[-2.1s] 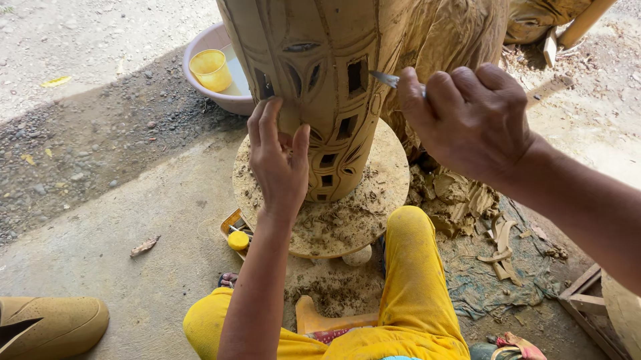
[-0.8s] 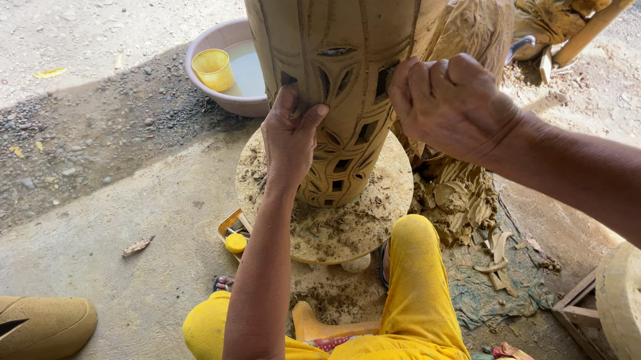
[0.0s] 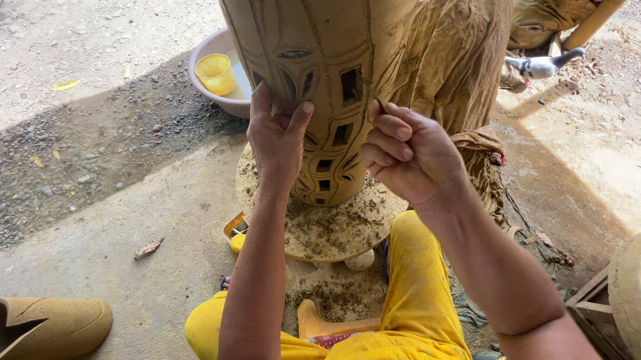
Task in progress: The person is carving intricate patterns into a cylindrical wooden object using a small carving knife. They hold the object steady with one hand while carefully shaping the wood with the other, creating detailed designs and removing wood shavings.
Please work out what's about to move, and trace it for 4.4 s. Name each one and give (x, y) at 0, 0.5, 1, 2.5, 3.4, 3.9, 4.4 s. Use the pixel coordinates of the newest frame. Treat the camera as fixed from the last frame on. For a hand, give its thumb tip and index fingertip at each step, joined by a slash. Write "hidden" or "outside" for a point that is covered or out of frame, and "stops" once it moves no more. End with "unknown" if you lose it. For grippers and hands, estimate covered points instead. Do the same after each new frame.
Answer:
small carving knife: (382, 105) (366, 80) (377, 78) (348, 69) (361, 72) (358, 76) (346, 69)
tall carved brown cylinder: (322, 85) (320, 81) (318, 80) (317, 71) (312, 80) (314, 84) (317, 85)
left hand: (310, 103)/(269, 79) (302, 101)/(269, 72) (300, 102)/(272, 73) (299, 97)/(269, 65) (296, 101)/(258, 71) (298, 104)/(261, 74) (300, 102)/(263, 72)
right hand: (391, 104)/(378, 105) (386, 86)/(373, 92) (399, 78)/(398, 77) (361, 76)/(379, 82) (381, 77)/(382, 71) (384, 79)/(380, 75) (369, 71)/(385, 78)

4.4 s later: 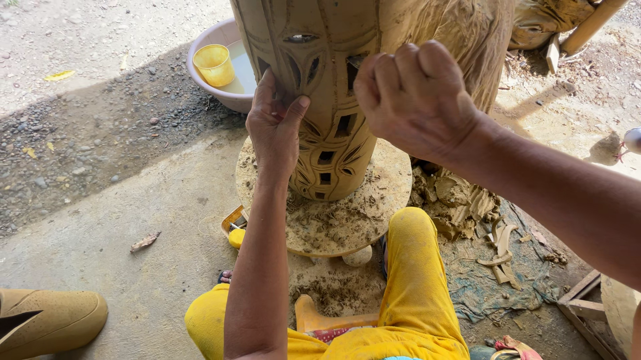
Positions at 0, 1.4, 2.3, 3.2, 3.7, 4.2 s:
small carving knife: (358, 63) (356, 87) (379, 147) (386, 141) (345, 104) (344, 83)
left hand: (309, 96)/(272, 65) (305, 97)/(274, 64) (370, 118)/(342, 84) (275, 131)/(256, 114) (321, 89)/(256, 58) (320, 90)/(261, 59)
right hand: (380, 66)/(395, 73) (375, 99)/(385, 88) (386, 156)/(388, 162) (407, 145)/(396, 152) (353, 111)/(345, 114) (351, 91)/(345, 97)

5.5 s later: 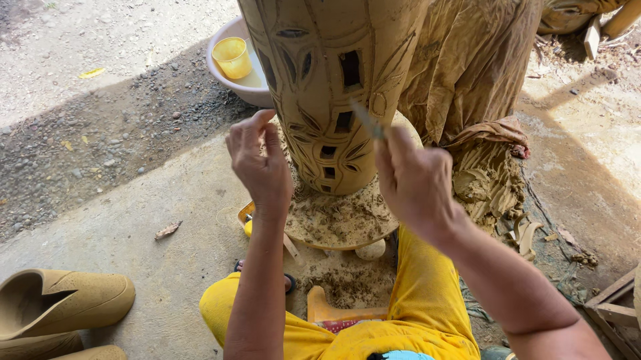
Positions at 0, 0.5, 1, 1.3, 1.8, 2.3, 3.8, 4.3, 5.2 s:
small carving knife: (373, 126) (370, 78) (366, 86) (419, 95) (407, 120) (390, 115) (379, 118) (378, 124) (382, 128)
left hand: (272, 121)/(271, 111) (294, 136)/(283, 122) (310, 141)/(306, 146) (322, 119)/(265, 90) (346, 121)/(265, 93) (344, 120)/(267, 74) (334, 120)/(270, 84) (333, 121)/(271, 87) (335, 126)/(270, 87)
right hand: (376, 140)/(379, 148) (377, 84)/(378, 100) (370, 100)/(381, 111) (426, 108)/(418, 115) (407, 131)/(402, 129) (394, 126)/(395, 120) (381, 129)/(384, 119) (380, 133)/(382, 124) (388, 133)/(390, 127)

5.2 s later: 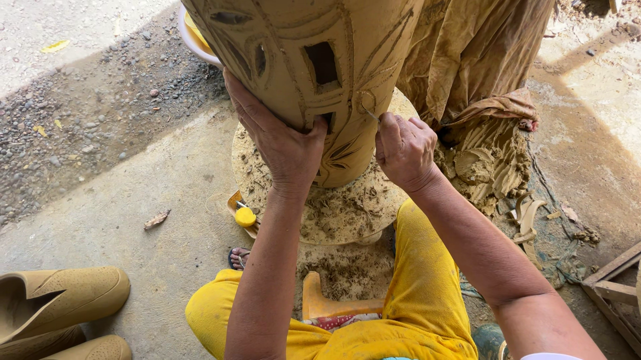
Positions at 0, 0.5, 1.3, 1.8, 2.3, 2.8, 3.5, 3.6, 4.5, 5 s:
right hand: (382, 121)/(384, 115) (386, 120)/(384, 117) (379, 110)/(383, 107) (380, 119)/(384, 121) (392, 122)/(391, 119) (388, 102)/(379, 92) (384, 115)/(385, 125) (382, 120)/(383, 122) (364, 143)/(375, 120) (361, 139)/(372, 115)

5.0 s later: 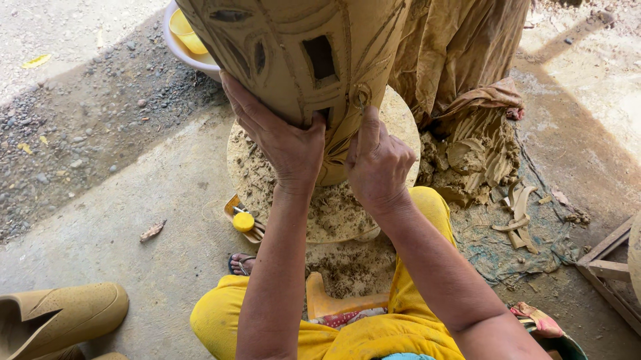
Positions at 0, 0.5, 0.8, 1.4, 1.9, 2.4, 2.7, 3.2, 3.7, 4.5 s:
small carving knife: (365, 104) (366, 107) (372, 115) (383, 108) (372, 100) (379, 112) (389, 115) (366, 112) (370, 112) (376, 108)
right hand: (363, 129)/(373, 103) (368, 129)/(376, 107) (379, 129)/(376, 112) (398, 106)/(388, 101) (393, 100)/(392, 93) (390, 113)/(384, 118) (393, 120)/(389, 119) (371, 126)/(371, 119) (370, 125)/(374, 124) (387, 116)/(385, 108)

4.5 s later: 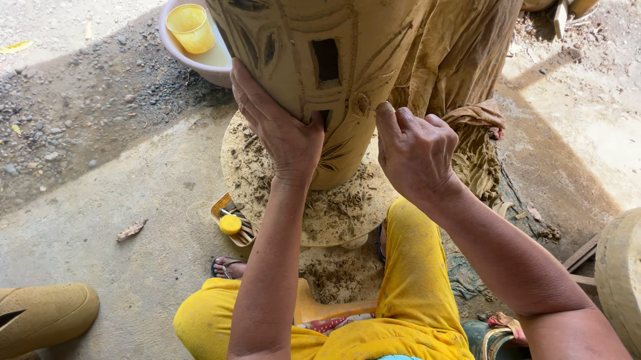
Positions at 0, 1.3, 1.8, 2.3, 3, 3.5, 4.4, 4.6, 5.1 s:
small carving knife: (374, 110) (366, 120) (364, 109) (368, 110) (377, 105) (375, 105) (368, 133) (362, 123) (365, 123)
right hand: (383, 118)/(382, 111) (370, 126)/(371, 132) (364, 120)/(372, 127) (378, 123)/(379, 127) (389, 112)/(394, 115) (384, 120)/(393, 125) (378, 132)/(370, 141) (375, 124)/(368, 139) (375, 126)/(370, 137)

